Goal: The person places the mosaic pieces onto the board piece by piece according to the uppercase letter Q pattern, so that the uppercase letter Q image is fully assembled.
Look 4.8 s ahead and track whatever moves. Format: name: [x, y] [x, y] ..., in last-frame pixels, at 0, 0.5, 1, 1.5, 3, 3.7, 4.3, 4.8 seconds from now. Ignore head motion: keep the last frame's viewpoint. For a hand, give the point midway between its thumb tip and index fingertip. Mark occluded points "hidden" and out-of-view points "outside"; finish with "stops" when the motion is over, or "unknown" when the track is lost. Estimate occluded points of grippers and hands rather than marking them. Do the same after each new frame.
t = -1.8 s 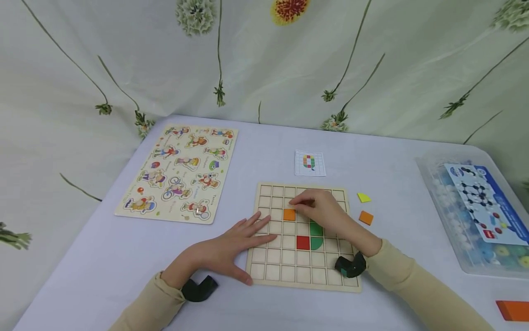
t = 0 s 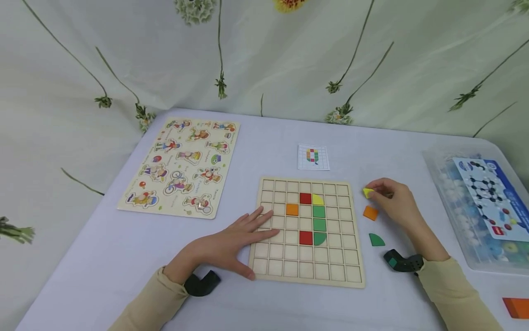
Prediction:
yellow quarter-circle tile: [367, 192] [347, 173] [295, 189] [293, 195] stops
orange square tile: [370, 213] [370, 213] [370, 213] [370, 213] [370, 213] [367, 212] [309, 206] [292, 217]
right hand: [357, 190] [337, 172] [288, 183] [284, 189] [358, 211] [357, 207] [305, 203] [286, 214]

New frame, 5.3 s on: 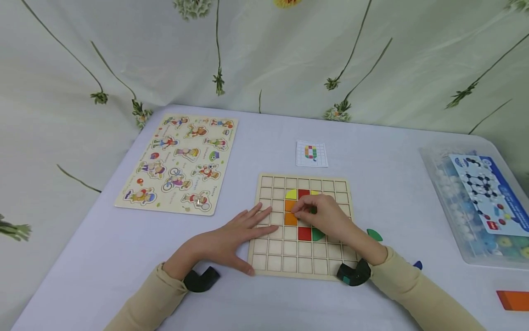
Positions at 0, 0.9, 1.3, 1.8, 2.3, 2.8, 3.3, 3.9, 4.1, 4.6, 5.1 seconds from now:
green quarter-circle tile: [375, 235] [375, 235] [375, 235] [374, 236] [375, 238] [358, 218] [312, 223] [299, 226] [296, 228] [291, 232] [290, 232]
right hand: [283, 215] [354, 206] [368, 224] [361, 235] [366, 237] [349, 216] [307, 220] [289, 221] [283, 223] [276, 228] [276, 229]

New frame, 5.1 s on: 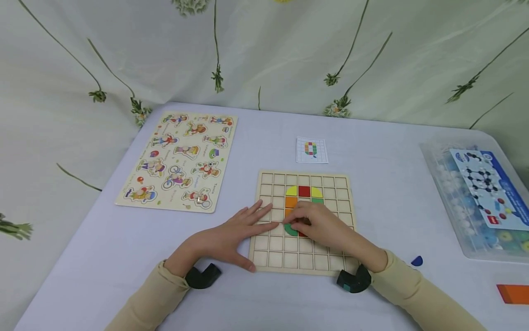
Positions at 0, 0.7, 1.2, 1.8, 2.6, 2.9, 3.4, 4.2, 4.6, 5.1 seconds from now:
dark blue semicircle tile: [417, 261] [417, 261] [417, 261] [417, 260] [398, 216] [370, 214] [333, 234] [319, 242] stops
right hand: [276, 226] [307, 216] [402, 238] [402, 261] [383, 216] [356, 215] [322, 235] [307, 247] stops

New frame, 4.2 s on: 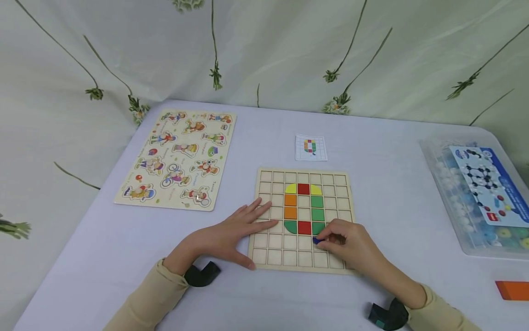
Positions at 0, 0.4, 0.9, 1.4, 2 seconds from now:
right hand: [306, 244] [307, 246] [308, 246] [308, 246] [314, 237]

